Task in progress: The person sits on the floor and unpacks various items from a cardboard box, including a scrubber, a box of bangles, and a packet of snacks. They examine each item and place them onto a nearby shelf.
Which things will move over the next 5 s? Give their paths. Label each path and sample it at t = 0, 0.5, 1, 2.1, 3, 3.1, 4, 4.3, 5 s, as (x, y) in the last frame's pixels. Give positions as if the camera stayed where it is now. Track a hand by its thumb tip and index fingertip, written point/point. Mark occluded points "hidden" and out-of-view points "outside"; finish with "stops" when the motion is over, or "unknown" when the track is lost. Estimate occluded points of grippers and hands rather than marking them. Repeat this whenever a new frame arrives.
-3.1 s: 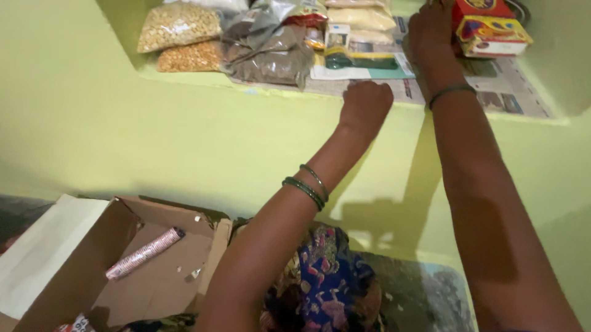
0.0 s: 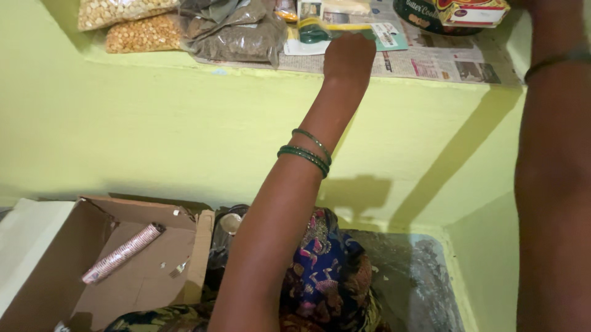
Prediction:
left hand: (355, 60)/(360, 57) (355, 62)/(359, 57) (357, 60)/(361, 58) (354, 60)/(358, 57) (348, 66)/(352, 64) (347, 66)/(351, 66) (257, 117)/(257, 80) (170, 148)/(157, 109) (58, 243)/(26, 214)

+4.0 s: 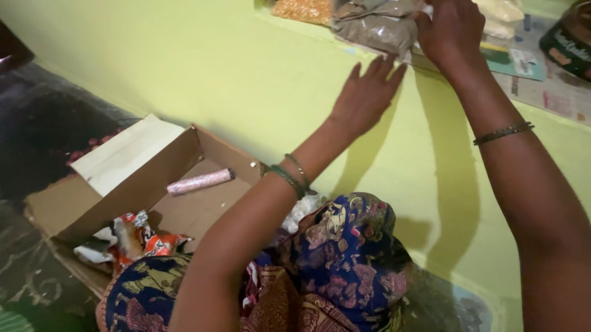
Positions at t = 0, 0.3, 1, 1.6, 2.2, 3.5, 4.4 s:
left hand: (383, 98)/(400, 64) (301, 101)/(307, 65) (199, 143)/(190, 114) (158, 172)/(146, 142) (164, 179)/(145, 147) (90, 231)/(75, 202) (116, 260)/(110, 257)
right hand: (421, 17)/(429, 6) (375, 23)/(382, 24) (282, 51)/(289, 37) (186, 112)/(192, 99) (168, 139)/(174, 127) (122, 197)/(125, 184) (126, 240)/(106, 231)

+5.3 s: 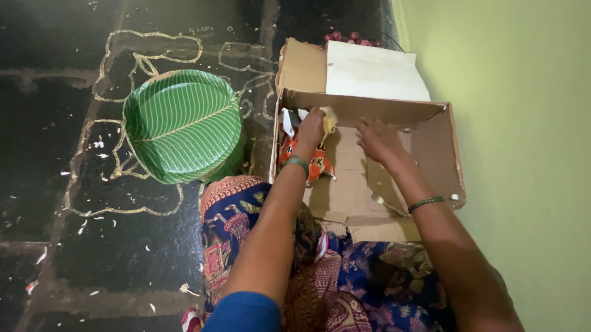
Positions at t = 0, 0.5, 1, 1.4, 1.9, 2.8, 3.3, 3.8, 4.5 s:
clear plastic packet of yellow food: (328, 121) (392, 106) (457, 103) (483, 94) (483, 100) (500, 101) (478, 98) (477, 101) (469, 99)
left hand: (319, 121)/(322, 116) (367, 105)/(376, 92) (417, 90)/(424, 66) (443, 106)/(431, 97) (443, 94)/(437, 92) (435, 95)/(434, 93) (450, 102)/(443, 94) (442, 86)/(441, 87) (432, 82)/(433, 85)
right hand: (357, 139)/(358, 128) (409, 116)/(421, 113) (467, 99)/(465, 91) (489, 99)/(493, 87) (481, 117)/(481, 103) (504, 113)/(498, 102) (487, 117)/(489, 100) (508, 107)/(493, 106) (487, 113)/(481, 110)

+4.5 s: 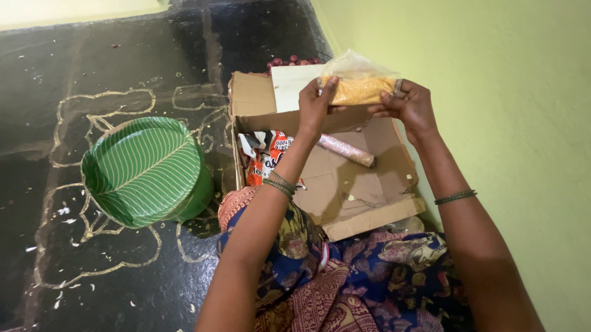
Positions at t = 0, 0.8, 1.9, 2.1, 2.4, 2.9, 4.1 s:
clear plastic packet of yellow food: (358, 83) (362, 82) (359, 80) (359, 80) (365, 83) (380, 73) (366, 96)
left hand: (334, 78)/(339, 80) (351, 95)/(342, 84) (348, 91)/(340, 82) (347, 90)/(339, 80) (351, 93)/(345, 82) (349, 89)/(340, 78) (354, 97)/(363, 98)
right hand: (383, 91)/(379, 90) (385, 92)/(383, 91) (398, 81)/(384, 88) (405, 76)/(384, 84) (388, 87)/(379, 84) (401, 80)/(396, 72) (394, 89)/(392, 82)

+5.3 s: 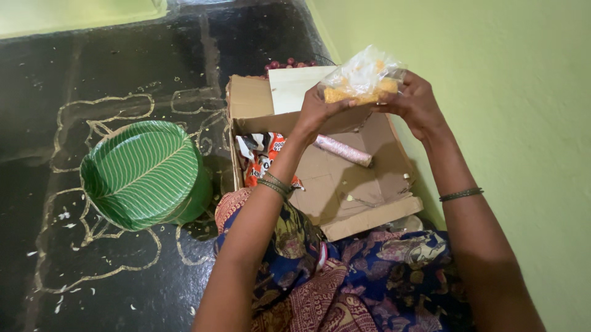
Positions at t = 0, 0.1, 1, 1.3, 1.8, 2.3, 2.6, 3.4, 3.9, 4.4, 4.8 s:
clear plastic packet of yellow food: (362, 80) (362, 80) (357, 78) (355, 79) (355, 81) (355, 81) (357, 81) (368, 87) (381, 81) stops
left hand: (354, 103)/(349, 88) (354, 101)/(350, 89) (345, 89)/(342, 88) (344, 90)/(339, 91) (343, 92)/(337, 92) (342, 92)/(338, 91) (343, 92)/(339, 92) (335, 81)/(346, 86) (348, 94)/(345, 92) (340, 85)/(345, 87) (340, 81)/(343, 91)
right hand: (382, 91)/(381, 76) (378, 98)/(379, 78) (380, 91)/(378, 84) (387, 92)/(381, 86) (390, 92)/(386, 87) (387, 88)/(386, 90) (389, 85)/(391, 84) (385, 87)/(384, 77) (399, 81)/(395, 71) stops

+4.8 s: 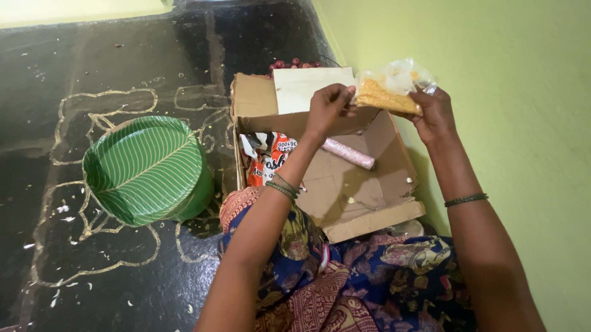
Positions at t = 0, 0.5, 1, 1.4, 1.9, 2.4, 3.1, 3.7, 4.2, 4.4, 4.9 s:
clear plastic packet of yellow food: (392, 89) (396, 88) (396, 87) (382, 91) (377, 84) (377, 83) (379, 81) (411, 88) (444, 103) (452, 106) (526, 117)
left hand: (351, 88)/(353, 97) (359, 96)/(353, 88) (357, 97)/(350, 72) (369, 105)/(362, 93) (363, 98)/(357, 90) (361, 95)/(357, 85) (365, 92)/(360, 84) (393, 100)/(389, 92) (423, 114)/(420, 105) (429, 112)/(427, 106) (495, 115)/(490, 110)
right hand: (413, 91)/(408, 80) (415, 92)/(409, 79) (415, 91)/(411, 75) (408, 86)/(400, 82) (392, 99)/(391, 90) (408, 86)/(391, 90) (414, 93)/(399, 90) (444, 100)/(430, 97) (456, 117)/(455, 108) (473, 115)/(467, 111) (541, 143)/(535, 129)

